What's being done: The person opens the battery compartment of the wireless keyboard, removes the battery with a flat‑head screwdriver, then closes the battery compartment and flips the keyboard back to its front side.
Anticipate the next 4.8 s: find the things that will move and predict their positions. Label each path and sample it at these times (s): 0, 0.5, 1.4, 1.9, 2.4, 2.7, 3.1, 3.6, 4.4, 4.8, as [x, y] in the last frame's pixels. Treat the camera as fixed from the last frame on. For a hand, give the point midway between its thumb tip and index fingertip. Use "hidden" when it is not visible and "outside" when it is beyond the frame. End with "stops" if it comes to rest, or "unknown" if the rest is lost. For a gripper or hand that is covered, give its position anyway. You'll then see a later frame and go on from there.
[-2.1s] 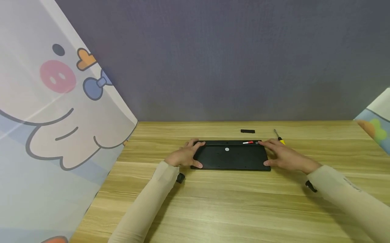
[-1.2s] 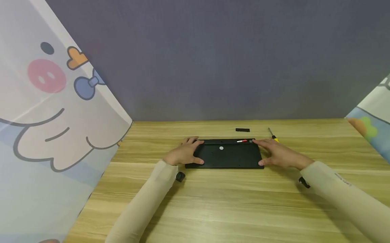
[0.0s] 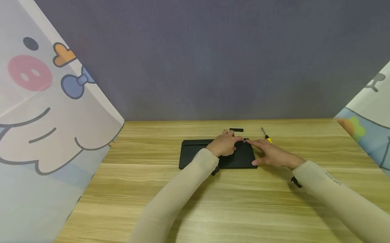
red and silver battery: [237, 141] [238, 140] [238, 140] hidden hidden hidden hidden [192, 127] [182, 136] [183, 135]
left hand: [242, 146] [241, 146] [242, 146] [240, 144] [240, 142] [238, 133] [211, 121] [194, 123] [182, 133] [183, 133]

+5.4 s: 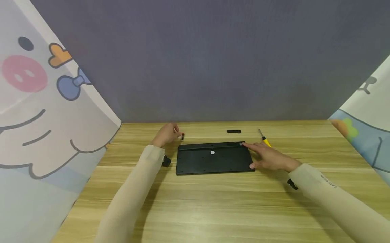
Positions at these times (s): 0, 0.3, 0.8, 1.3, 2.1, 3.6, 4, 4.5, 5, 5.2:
black battery cover: [234, 132] [234, 132] [234, 132] [234, 132] [234, 132] [235, 129] [235, 142] stops
left hand: [178, 134] [176, 136] [186, 156] [185, 161] stops
right hand: [249, 157] [249, 157] [249, 158] [249, 157] [243, 143] [240, 130] [240, 142] stops

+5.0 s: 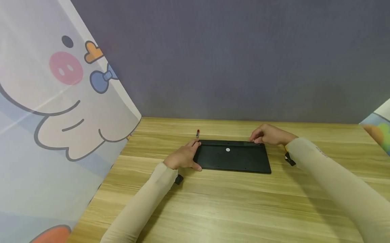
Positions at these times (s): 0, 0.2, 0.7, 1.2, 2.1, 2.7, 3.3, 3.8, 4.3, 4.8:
black wireless keyboard: [232, 156] [232, 156] [232, 156] [232, 156] [232, 156] [232, 155] [230, 149] [225, 141] [219, 135] [217, 128]
right hand: [255, 142] [255, 142] [255, 144] [254, 147] [234, 149] [212, 158] [211, 148] [209, 135] [212, 127] [218, 120]

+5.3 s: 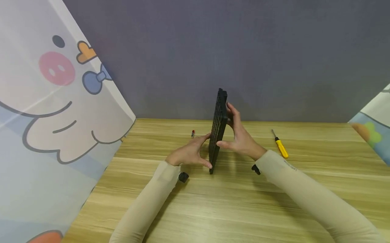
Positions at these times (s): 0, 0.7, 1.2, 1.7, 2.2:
black wireless keyboard: [218, 130] [223, 129] [231, 131] [233, 137] [228, 150]
left hand: [212, 150] [213, 151] [216, 153] [211, 153] [203, 155]
right hand: [222, 121] [231, 114] [242, 116] [256, 126] [259, 148]

